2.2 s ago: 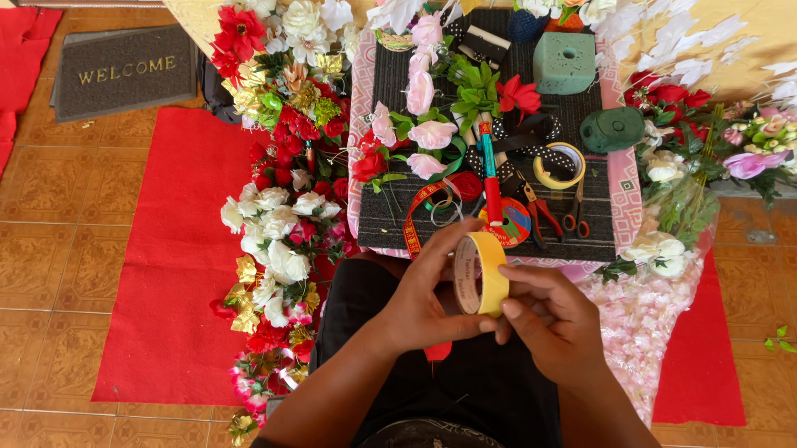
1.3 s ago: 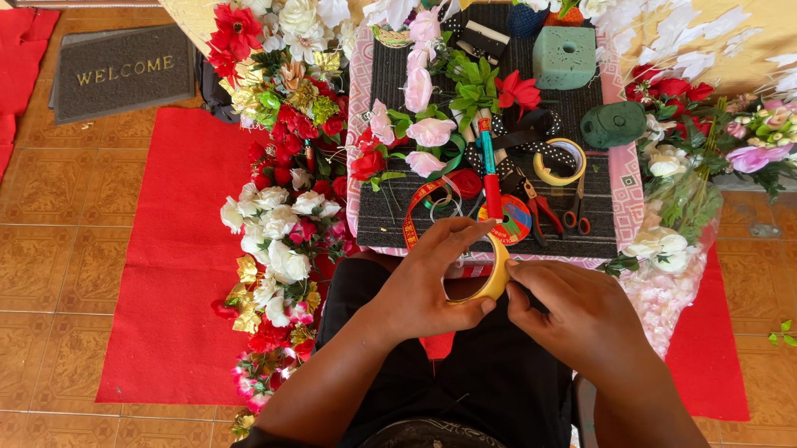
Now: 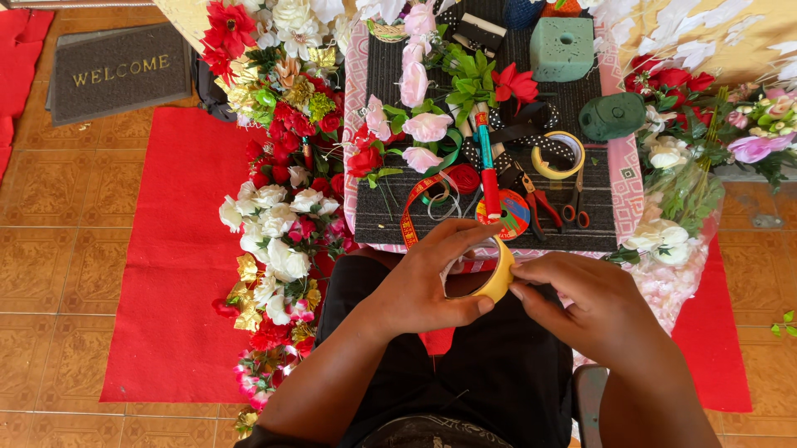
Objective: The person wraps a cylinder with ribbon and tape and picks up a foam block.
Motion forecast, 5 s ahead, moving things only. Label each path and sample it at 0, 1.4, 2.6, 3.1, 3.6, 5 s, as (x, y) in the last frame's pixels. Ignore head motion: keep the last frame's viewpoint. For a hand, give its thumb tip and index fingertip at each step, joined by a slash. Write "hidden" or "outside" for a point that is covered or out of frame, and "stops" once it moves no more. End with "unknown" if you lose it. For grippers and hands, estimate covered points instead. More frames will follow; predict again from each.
yellow tape roll: (483, 270) (482, 297) (482, 259) stops
left hand: (490, 302)/(502, 228) (488, 337)/(518, 256) (495, 286)/(497, 263) (497, 283)/(483, 263) (498, 269)/(489, 266) (482, 251)/(482, 251)
right hand: (520, 290)/(519, 275) (518, 308)/(521, 306) (521, 289)/(518, 270) (510, 270)/(508, 271) (511, 269)/(513, 264) (509, 281)/(512, 279)

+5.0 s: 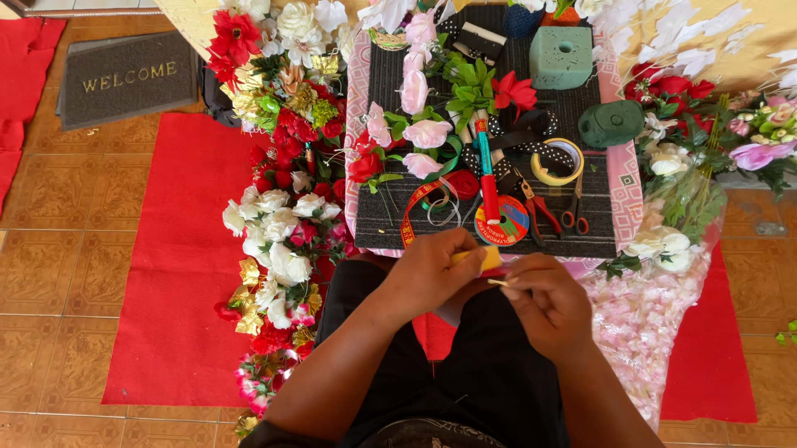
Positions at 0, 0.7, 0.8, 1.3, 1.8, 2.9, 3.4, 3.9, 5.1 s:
yellow tape roll: (477, 259) (436, 185) (415, 192) (422, 195) stops
red and teal wrapped cylinder: (486, 168) (486, 168) (486, 168) (491, 159) (505, 155) (475, 278) (475, 295) (485, 296) (491, 273)
small piece of yellow tape: (501, 283) (513, 242) (516, 243) (514, 180) (541, 182) (571, 238) (569, 240) (573, 238) (563, 270)
left hand: (479, 257)/(479, 256) (461, 177)/(448, 168) (475, 162)/(466, 160) (491, 138)/(475, 135) (500, 114)/(500, 107) (457, 258)/(474, 203) (469, 256)/(504, 200) (485, 258)/(509, 232) (473, 235)/(504, 226)
right hand: (505, 286)/(509, 284) (514, 280)/(520, 252) (508, 283)/(520, 250) (481, 222)/(513, 184) (500, 226)/(543, 191) (497, 307)/(576, 247) (490, 323)/(577, 248) (497, 317)/(581, 250) (490, 289)/(522, 271)

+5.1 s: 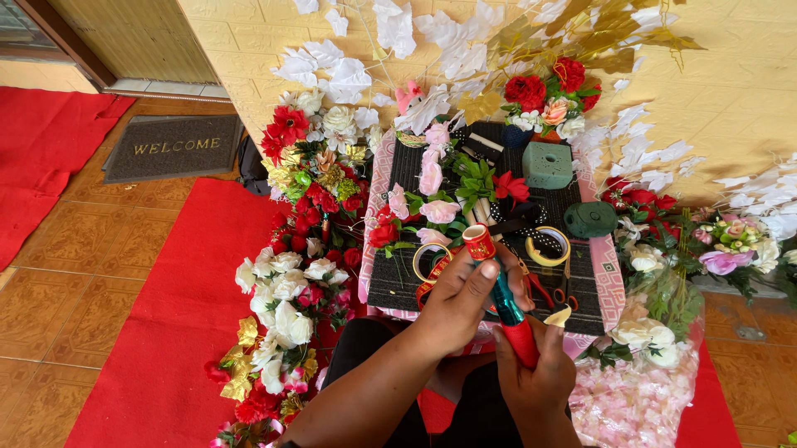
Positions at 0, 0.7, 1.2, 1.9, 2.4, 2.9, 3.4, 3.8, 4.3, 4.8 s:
red and teal wrapped cylinder: (503, 299) (477, 292) (484, 293) (486, 305) (481, 306) (479, 309) (484, 310) stops
small piece of yellow tape: (558, 317) (593, 282) (564, 240) (563, 232) (541, 274) (520, 294) (524, 291) (524, 291) (517, 291) (513, 295)
left hand: (491, 265)/(513, 264) (498, 286)/(496, 292) (509, 316)/(492, 283) (496, 297)/(503, 274) (489, 288)/(494, 280) (485, 287)/(491, 282) (494, 293)/(496, 286) (495, 297)/(503, 283) (491, 298)/(502, 294) (501, 300)/(506, 294)
right hand: (496, 332)/(524, 318) (523, 333)/(597, 291) (492, 311)/(571, 252) (514, 290)/(571, 243) (538, 307)/(557, 281) (521, 303)/(534, 297) (516, 296)/(537, 294) (515, 295)/(536, 290) (509, 301)/(529, 292) (518, 304)/(528, 300)

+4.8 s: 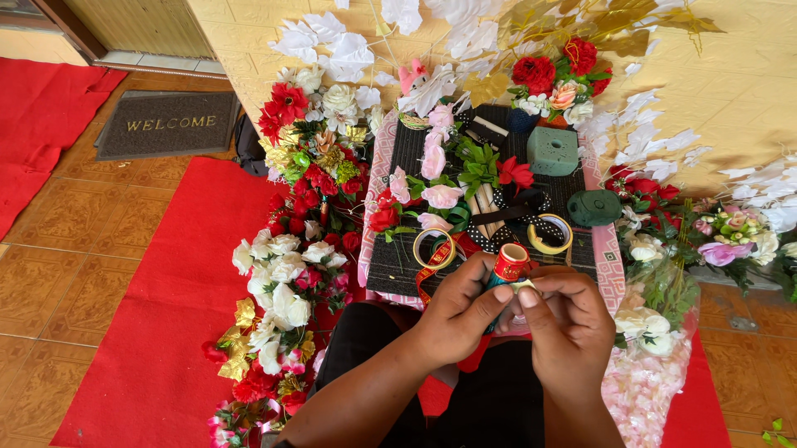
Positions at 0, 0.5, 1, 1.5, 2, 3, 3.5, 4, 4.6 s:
red and teal wrapped cylinder: (494, 302) (497, 300) (495, 297) (495, 297) (496, 296) (498, 293) (495, 294) (492, 292) (480, 277)
left hand: (509, 290)/(514, 284) (510, 291)/(508, 272) (510, 289)/(507, 269) (511, 292)/(507, 271) (513, 289)/(509, 274) (512, 284)/(512, 264) (509, 280)/(510, 266) (509, 282)/(513, 268) (491, 263)/(498, 256)
right hand: (527, 294)/(537, 290) (522, 290)/(537, 290) (517, 291)/(532, 279) (522, 293)/(532, 287) (520, 293)/(529, 277) (523, 291)/(541, 284) (517, 288)/(520, 296) (522, 291)/(519, 298) (534, 297)/(549, 296)

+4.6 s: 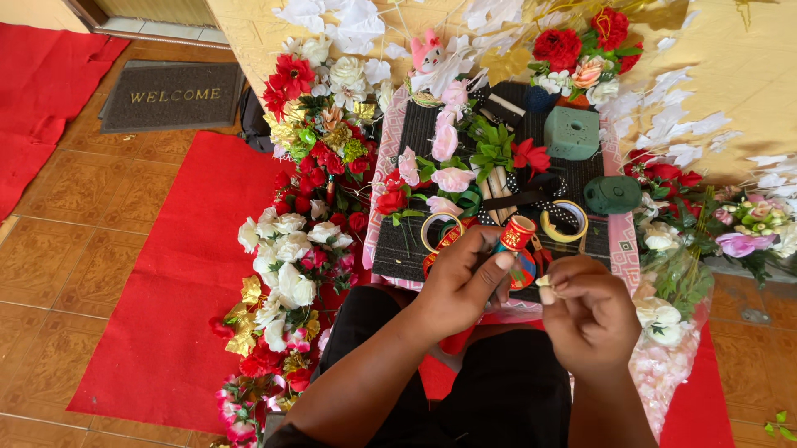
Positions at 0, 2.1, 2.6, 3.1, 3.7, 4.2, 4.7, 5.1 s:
red and teal wrapped cylinder: (493, 271) (530, 275) (525, 278) (523, 281) (532, 279) (522, 286) (493, 309) (493, 313)
left hand: (506, 257)/(513, 250) outside unknown
right hand: (549, 294)/(566, 294) (499, 311)/(513, 270) (497, 312)/(507, 281) (496, 314)/(505, 287) (501, 313)/(514, 271) (491, 325)/(496, 299) (468, 342)/(477, 313) (457, 351)/(470, 369)

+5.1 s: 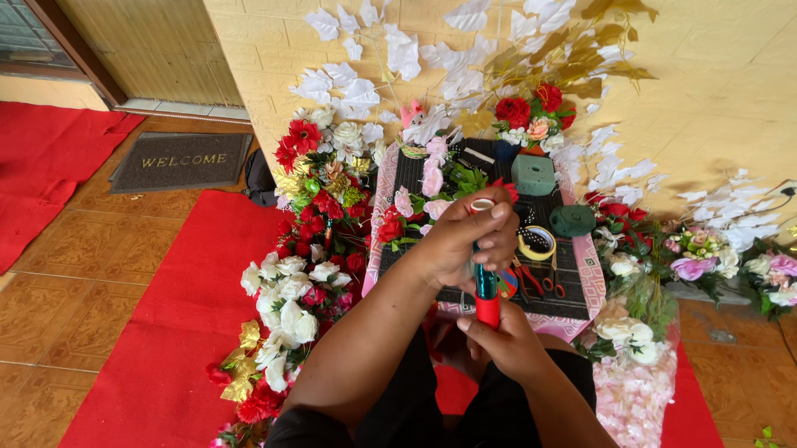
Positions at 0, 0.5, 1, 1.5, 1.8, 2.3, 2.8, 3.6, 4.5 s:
red and teal wrapped cylinder: (486, 266) (495, 247) (494, 247) (500, 252) (499, 257) (484, 248) (482, 209) (473, 230) (469, 226)
small piece of yellow tape: hidden hidden hidden hidden hidden (533, 266) (511, 223) (493, 233) (494, 228)
left hand: (506, 211)/(490, 227) (508, 257)/(515, 233) (504, 262)/(515, 232) (506, 257)/(520, 230) (508, 261)/(516, 234) (486, 241)/(493, 223) (484, 201)/(491, 192) (494, 235)/(485, 222) (488, 233)/(482, 220)
right hand: (460, 321)/(472, 336) (470, 300)/(475, 309) (470, 297)/(473, 302) (478, 297)/(484, 303) (512, 304)/(501, 278) (537, 270)/(539, 264) (514, 226)/(514, 218) (495, 236)/(494, 230) (499, 233)/(499, 225)

